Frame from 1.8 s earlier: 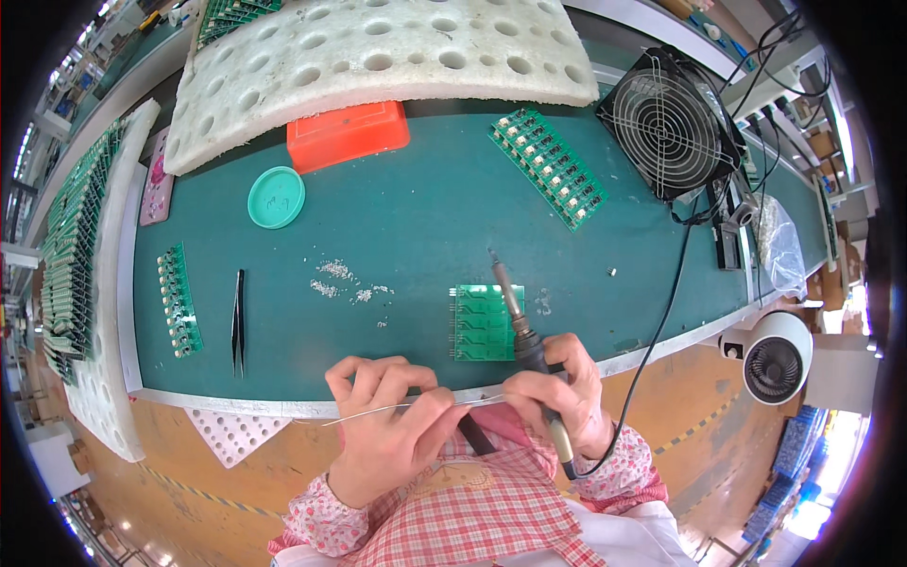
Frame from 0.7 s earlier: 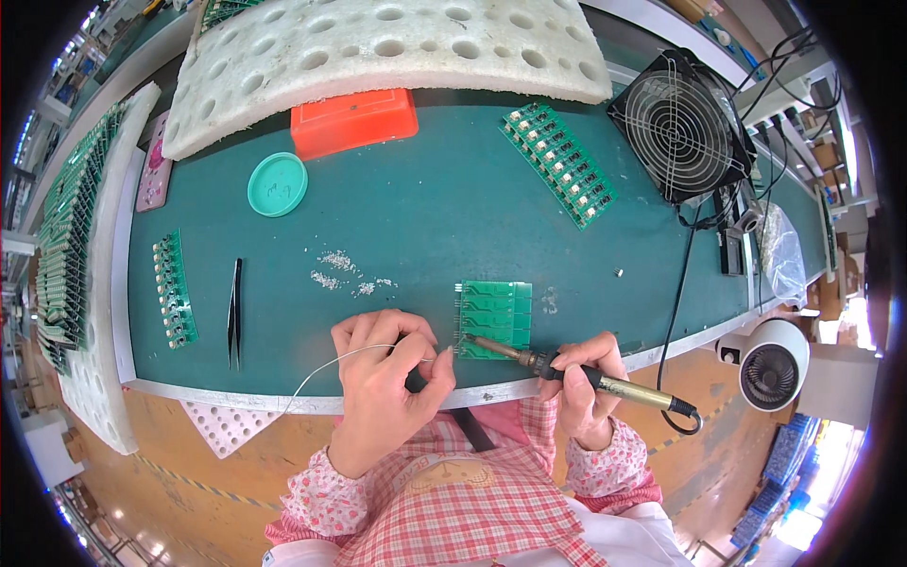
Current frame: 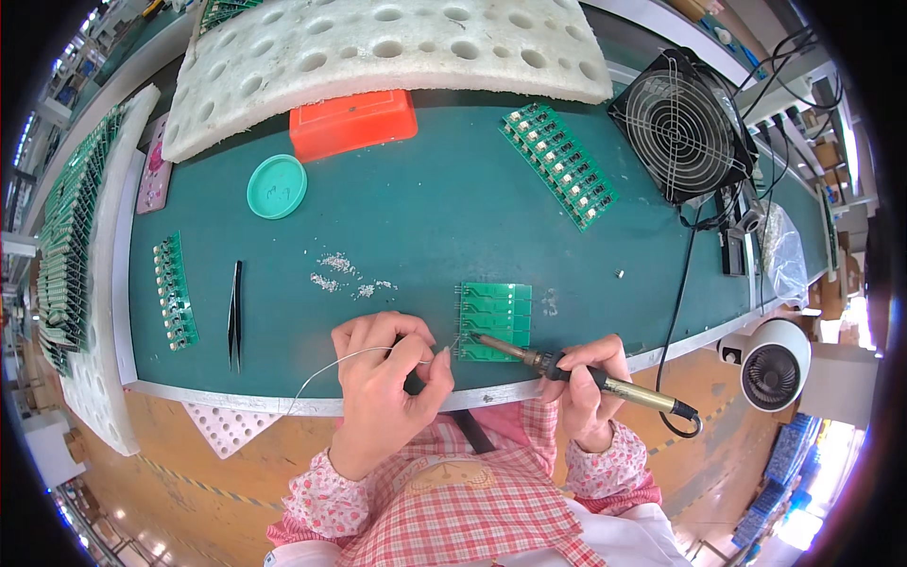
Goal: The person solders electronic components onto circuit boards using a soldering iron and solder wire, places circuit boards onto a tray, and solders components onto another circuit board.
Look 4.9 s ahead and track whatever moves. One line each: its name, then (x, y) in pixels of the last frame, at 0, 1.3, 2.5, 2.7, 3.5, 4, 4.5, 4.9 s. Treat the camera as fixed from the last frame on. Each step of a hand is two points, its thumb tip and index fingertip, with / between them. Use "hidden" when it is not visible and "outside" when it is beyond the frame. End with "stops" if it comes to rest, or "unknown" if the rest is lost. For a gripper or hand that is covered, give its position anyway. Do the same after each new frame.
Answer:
soldering iron: (570, 371) (565, 371) (566, 384) (566, 383) (567, 383) (568, 385) (570, 384) (613, 369)
right hand: (571, 367)/(565, 361) (560, 372)/(559, 365) (566, 379)/(562, 373) (565, 379)/(562, 373) (565, 378)/(562, 372) (560, 382)/(559, 373) (566, 381)/(564, 374) (616, 366)/(608, 353)

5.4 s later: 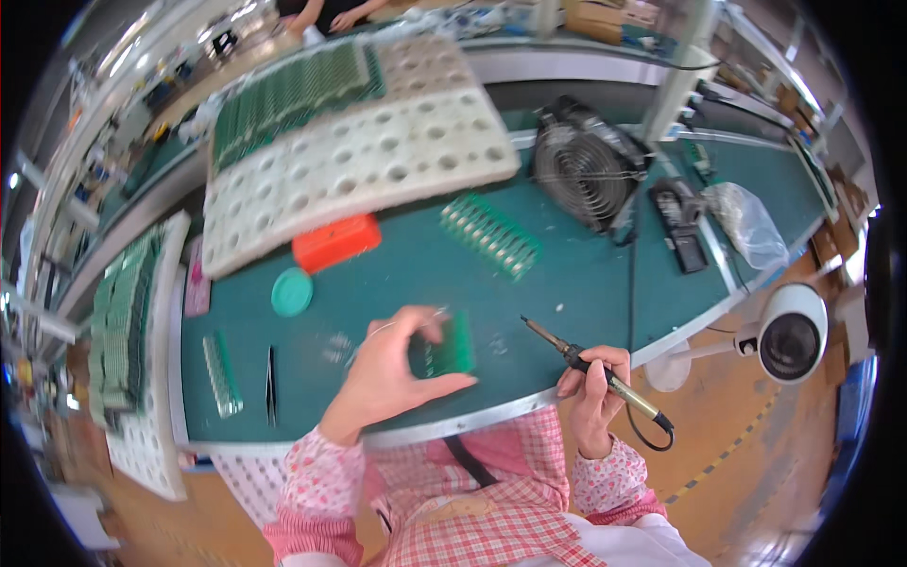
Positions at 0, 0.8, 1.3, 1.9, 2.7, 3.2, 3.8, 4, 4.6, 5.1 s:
soldering iron: (590, 367) (699, 226) (690, 223) stops
solder wire: (385, 325) hidden hidden hidden (398, 282) (420, 297) (439, 315) (442, 315) (431, 312) (436, 319)
small green circuit board with pins: (445, 347) (404, 297) (400, 305) (369, 304) (343, 202) (340, 99) (397, 29) (401, 37) (386, 48) hidden
left hand: (456, 377)/(427, 344) (336, 276)/(421, 268) (337, 283)/(418, 274) (325, 286)/(393, 263) (356, 287)/(389, 305) (386, 304)/(415, 324) (407, 323)/(424, 337) (409, 326)/(425, 336) (398, 324)/(418, 329) (398, 331)/(420, 335)
right hand: (597, 360)/(587, 353) (704, 224)/(695, 216) (513, 339)/(538, 247) (388, 355)/(359, 243) (370, 248)/(339, 145) (350, 129)/(354, 49) (379, 40)/(419, 13) (381, 50)/(417, 25) (366, 55)/(406, 29) (355, 42)/(388, 18)

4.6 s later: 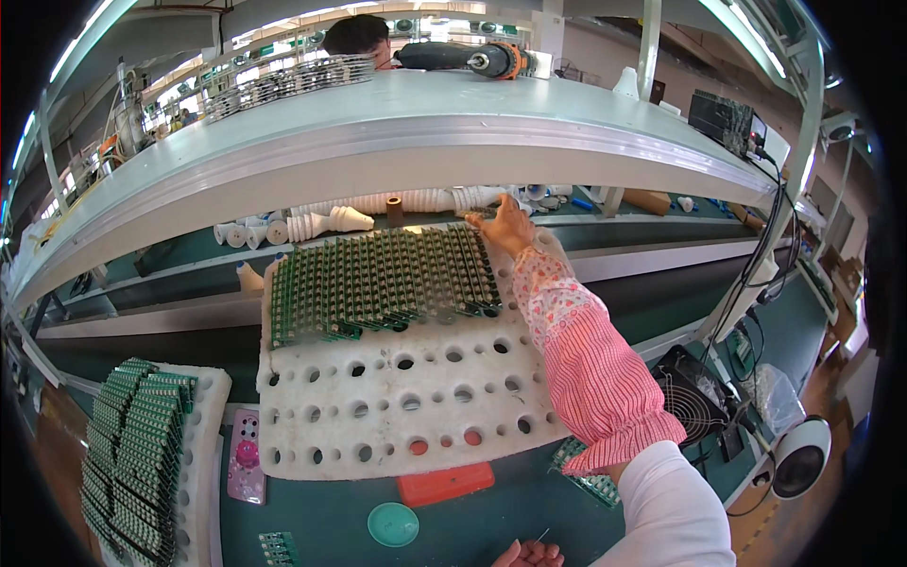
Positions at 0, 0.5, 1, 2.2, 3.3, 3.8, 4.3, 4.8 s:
solder wire: (543, 536) (546, 540) (562, 560) outside outside outside outside outside
long green circuit board: (587, 472) (587, 472) (587, 472) (604, 482) (560, 563) (570, 548) (576, 542) (603, 465)
left hand: (507, 544)/(531, 551) (505, 549)/(531, 555) (559, 566)/outside outside outside outside outside outside
right hand: (463, 222)/(503, 196) (456, 206)/(489, 180) (556, 546)/(571, 525) (610, 499)/(635, 462) (642, 548)/(664, 512) (590, 566)/(607, 526) (595, 561)/(606, 526) (614, 488)/(631, 453)

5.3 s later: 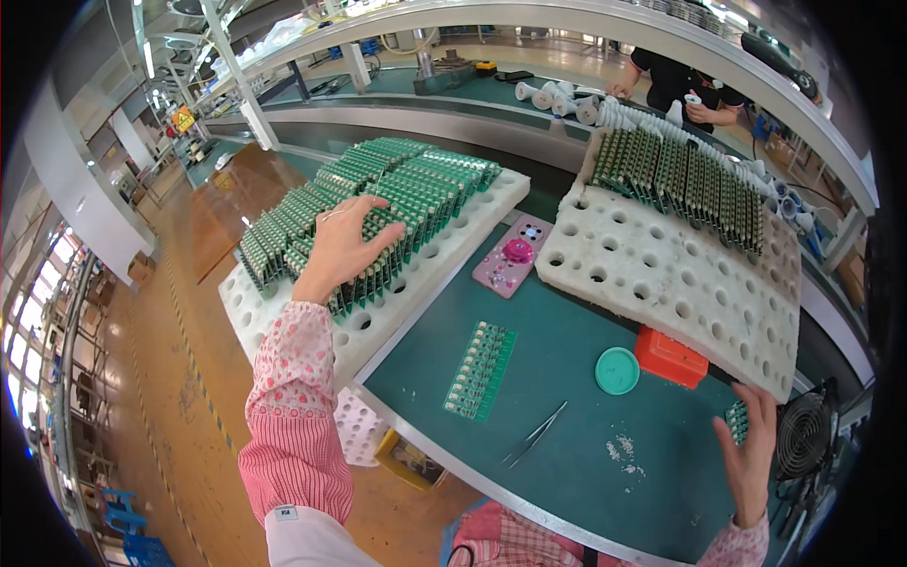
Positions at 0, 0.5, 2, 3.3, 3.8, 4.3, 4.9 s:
solder wire: (329, 214) (343, 207) hidden (658, 488) (642, 483) (641, 482) (641, 476)
long green circuit board: (737, 421) hidden hidden (745, 446) stops
small green circuit board: hidden hidden (571, 244) (690, 525) (678, 520) stops
small green circuit board: hidden hidden (612, 300) (710, 435) stops
tiny white component: hidden hidden hidden hidden (727, 517) (701, 518) (709, 510)
left hand: (389, 221)/(377, 203) (383, 214)/(388, 208) (387, 211)/(385, 202) (679, 522)/(694, 498) (667, 511)/(679, 493) (668, 512)/(681, 493) (673, 504)/(684, 486)
right hand: (722, 430)/(741, 391) (440, 219)/(440, 211) (616, 253)/(620, 253) (723, 504)/(732, 494) (722, 524)/(730, 518) (699, 525)/(700, 516) (709, 516)/(714, 511)

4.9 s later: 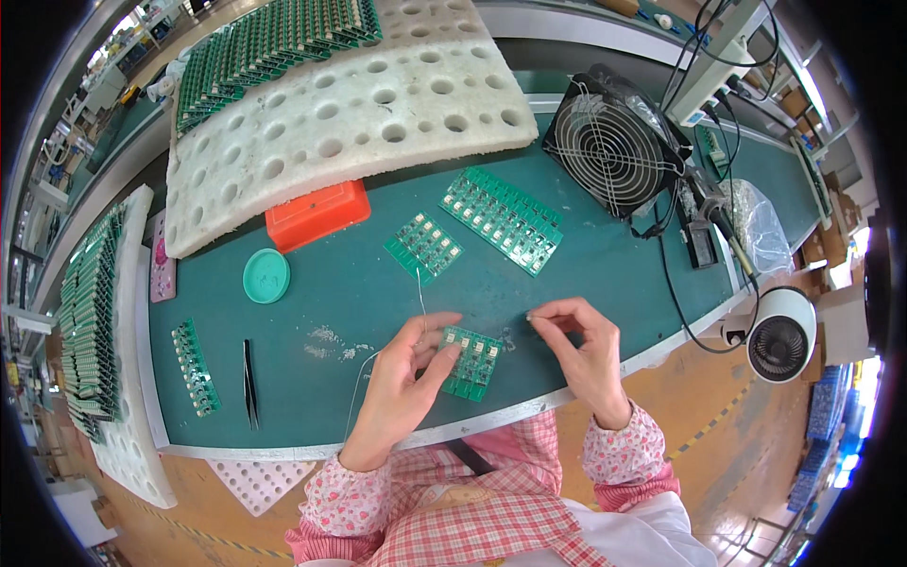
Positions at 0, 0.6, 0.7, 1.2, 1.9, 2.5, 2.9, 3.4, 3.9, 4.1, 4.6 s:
solder wire: (377, 353) (375, 347) (374, 343) (380, 370) (437, 336) (453, 308) (497, 305) (263, 370) (411, 373) hidden hidden
small green circuit board: (469, 364) (449, 348) (454, 342) (498, 353) (535, 354) (534, 331) (578, 316) (602, 321) (527, 347) stops
tiny white component: (529, 318) hidden hidden hidden hidden hidden hidden hidden (633, 289) stops
left hand: (454, 351)/(456, 320) (460, 333)/(456, 302) (459, 328)/(455, 296) (465, 345)/(453, 314) (509, 315)/(495, 283) (522, 300)/(515, 271) (561, 301)/(555, 272) (352, 335)/(370, 355) (496, 361)/(474, 332) (538, 363)/(502, 310) (482, 375)/(496, 344)
right hand: (537, 324)/(540, 313) (523, 447)/(521, 415) (512, 441)/(515, 412) (552, 418)/(554, 407) (601, 389)/(613, 378) (596, 321)/(611, 291) (554, 336)/(589, 279) (550, 330)/(592, 280) (640, 324)/(667, 294) (733, 308)/(726, 290) (736, 237)/(716, 222)

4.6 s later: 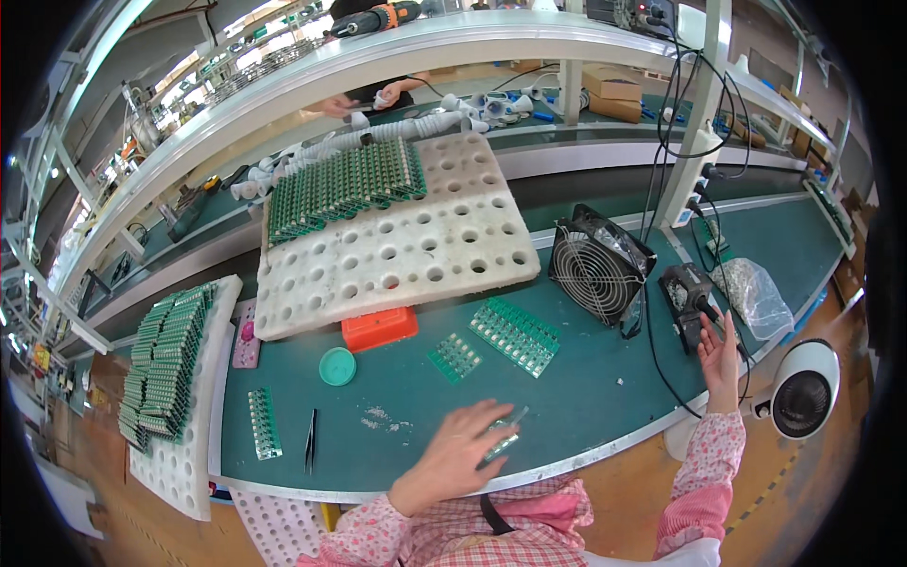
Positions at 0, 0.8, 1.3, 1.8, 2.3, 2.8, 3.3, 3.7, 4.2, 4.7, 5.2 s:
soldering iron: (716, 318) (723, 395) (693, 411) (620, 425) (573, 420) (578, 431) (628, 460) (623, 462) (622, 459) (620, 456) (629, 460)
solder wire: hidden hidden hidden (489, 424) (477, 439) (473, 453) (475, 452) (493, 469) stops
small green circuit board with pins: hidden (449, 154) (495, 249) (557, 405) (545, 424) (537, 429) (543, 431) (531, 434) stops
left hand: (495, 449)/(506, 425) (443, 139)/(423, 146) (436, 170)/(440, 163) (518, 403)/(542, 384) (509, 447)/(531, 424) (530, 447)/(520, 455) (533, 451)/(523, 455) (541, 465)/(533, 471) stops
right hand: (732, 315)/(716, 308) (730, 411)/(725, 410) (691, 442)/(697, 435) (590, 447)/(602, 426) (541, 454)/(564, 408) (541, 466)/(571, 419) (614, 478)/(626, 467) (611, 474)/(618, 470) (605, 468)/(611, 466) (599, 468)/(608, 466) (607, 473)/(615, 470)

